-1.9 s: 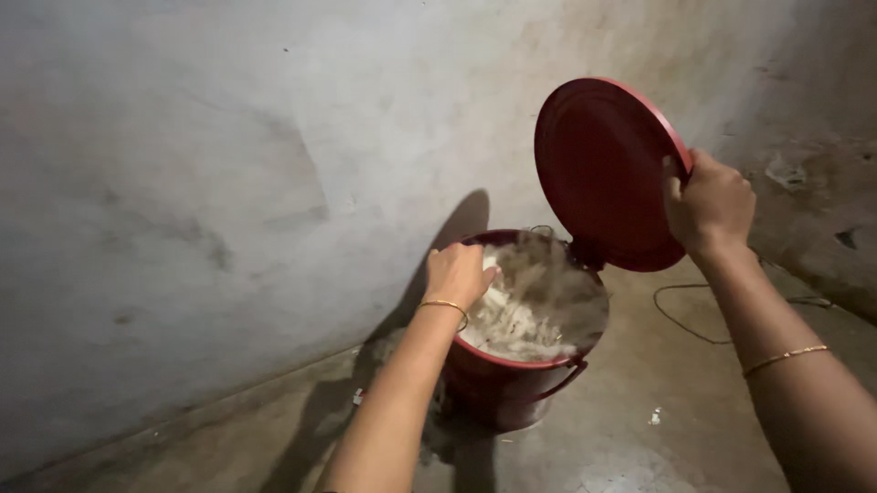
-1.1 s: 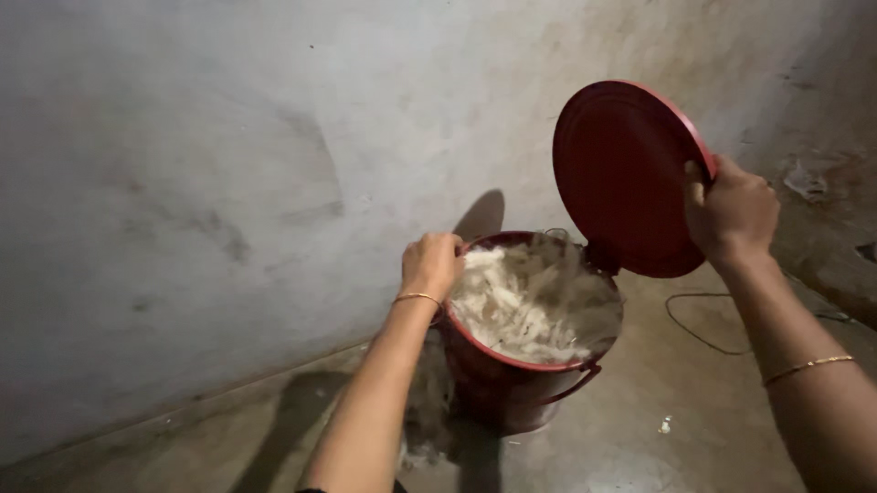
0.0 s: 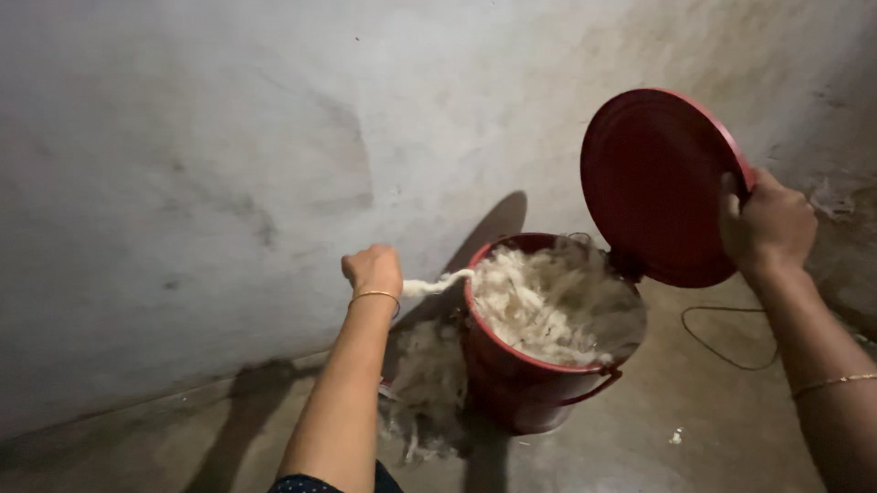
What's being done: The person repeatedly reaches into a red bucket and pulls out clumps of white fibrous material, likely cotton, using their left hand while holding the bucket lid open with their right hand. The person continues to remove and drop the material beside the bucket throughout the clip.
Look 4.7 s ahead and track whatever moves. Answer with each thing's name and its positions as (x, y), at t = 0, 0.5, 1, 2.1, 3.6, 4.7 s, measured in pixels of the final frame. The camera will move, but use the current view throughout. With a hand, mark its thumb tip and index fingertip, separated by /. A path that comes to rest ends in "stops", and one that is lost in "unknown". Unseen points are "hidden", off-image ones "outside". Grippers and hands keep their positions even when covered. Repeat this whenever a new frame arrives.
twisted white cotton strand: (432, 286) (441, 304) (452, 311) hidden hidden hidden
left hand: (381, 268)/(385, 270) (423, 300)/(417, 287) (442, 303)/(438, 289) (483, 256)/(483, 261) (526, 273)/(526, 273) (438, 298)/(427, 289)

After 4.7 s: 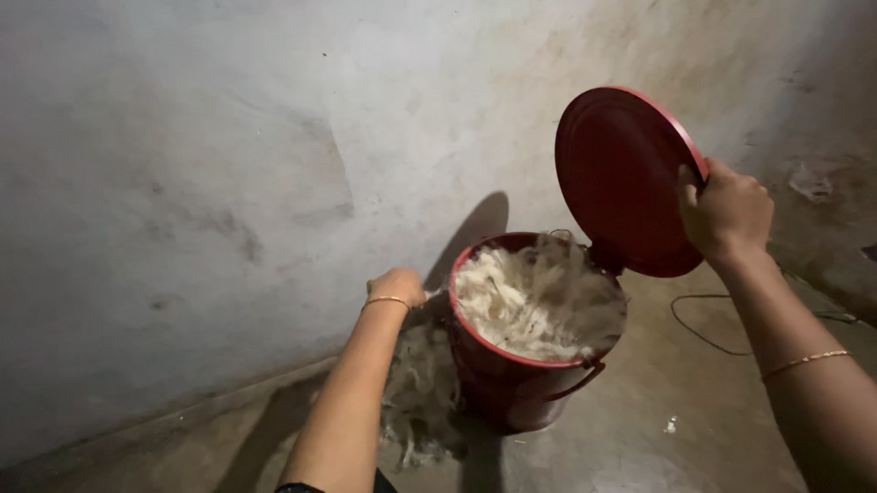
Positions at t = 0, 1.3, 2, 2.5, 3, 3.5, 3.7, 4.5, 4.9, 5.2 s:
thin white cotton strand: hidden hidden (491, 259) (480, 255) (437, 259) (393, 296) hidden hidden hidden hidden
left hand: (422, 303)/(412, 294) (471, 261)/(477, 255) (474, 255)/(483, 252) (468, 240)/(468, 239) (411, 234)/(410, 236) (357, 262)/(360, 266) (369, 268)/(372, 270) (498, 280)/(504, 250) (508, 286)/(493, 265) (489, 260)/(494, 248)

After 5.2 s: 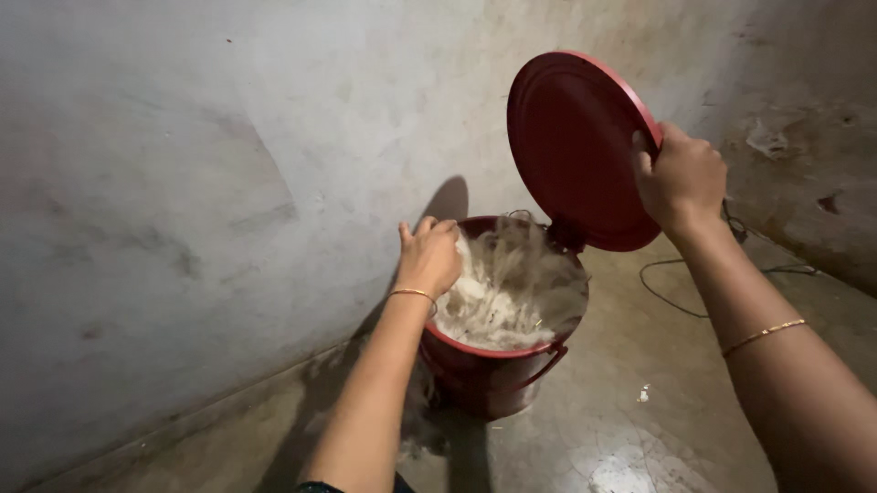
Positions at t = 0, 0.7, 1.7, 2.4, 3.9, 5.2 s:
large white cotton clump: (466, 267) (431, 253) (432, 250) (461, 257) (457, 264) (446, 260)
left hand: (449, 251)/(454, 238) (401, 252)/(396, 228) (484, 289)/(480, 277) (450, 241)/(461, 216) (446, 261)/(450, 257) (380, 252)/(380, 251)

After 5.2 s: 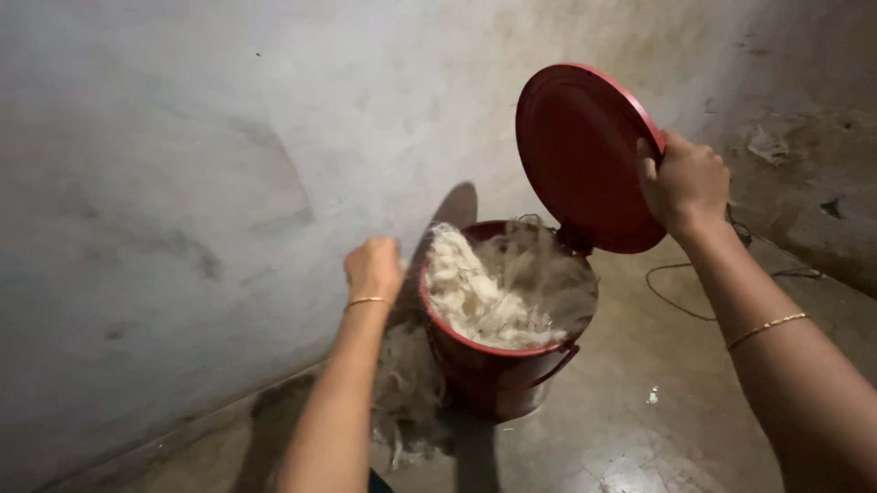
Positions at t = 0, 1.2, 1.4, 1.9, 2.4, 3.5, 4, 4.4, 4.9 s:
left hand: (392, 255)/(392, 254) (430, 301)/(429, 285) (430, 290)/(431, 282) (407, 268)/(411, 269) (350, 289)/(352, 284) (410, 279)/(412, 276) (365, 291)/(367, 286) (378, 293)/(378, 287) (420, 270)/(429, 266)

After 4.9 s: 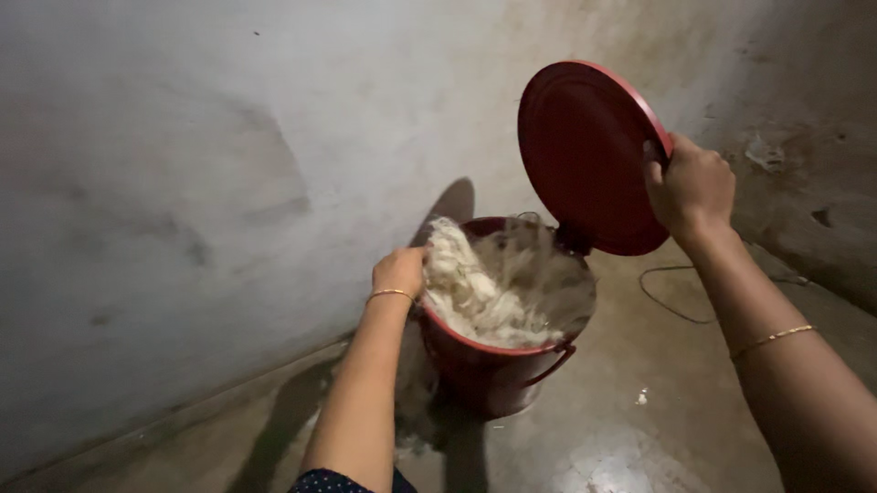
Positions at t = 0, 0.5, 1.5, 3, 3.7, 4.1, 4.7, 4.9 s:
left hand: (417, 264)/(425, 261) (406, 264)/(410, 264) (360, 300)/(356, 289) (383, 294)/(382, 294) (346, 301)/(345, 295) (452, 269)/(453, 264) (491, 281)/(493, 276) (484, 274)/(487, 264)

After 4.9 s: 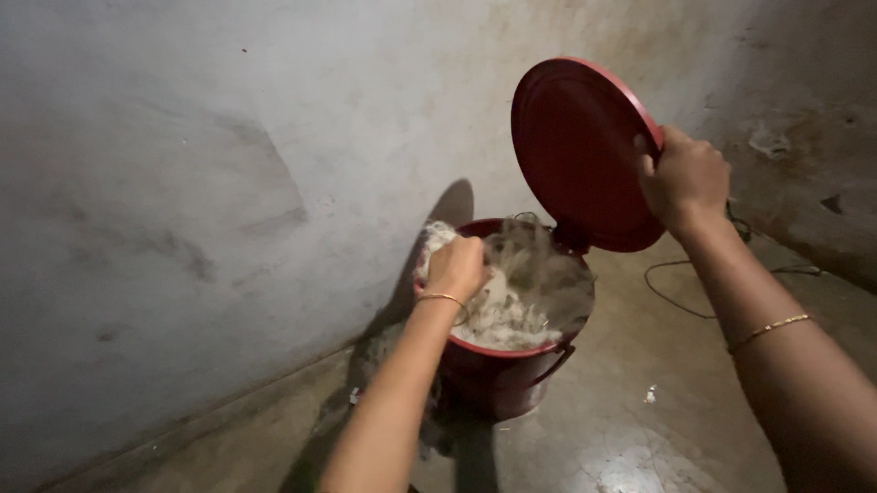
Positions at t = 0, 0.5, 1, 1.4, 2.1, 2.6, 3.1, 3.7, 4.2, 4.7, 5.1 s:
large white cotton clump: (437, 242) (437, 242) (437, 242) (437, 242) (437, 242) (437, 242) (437, 242) (437, 242) (437, 242) (451, 263) (443, 256)
small white cotton tuft: (489, 279) (439, 268) (387, 308) hidden hidden hidden hidden hidden hidden hidden hidden
left hand: (481, 274)/(484, 264) (436, 259)/(436, 248) (370, 292)/(368, 283) (384, 283)/(386, 277) (493, 293)/(491, 284) (513, 295)/(516, 297) (479, 271)/(481, 264) (375, 275)/(379, 277) (400, 265)/(401, 266) (440, 249)/(445, 235) (419, 254)/(424, 224)

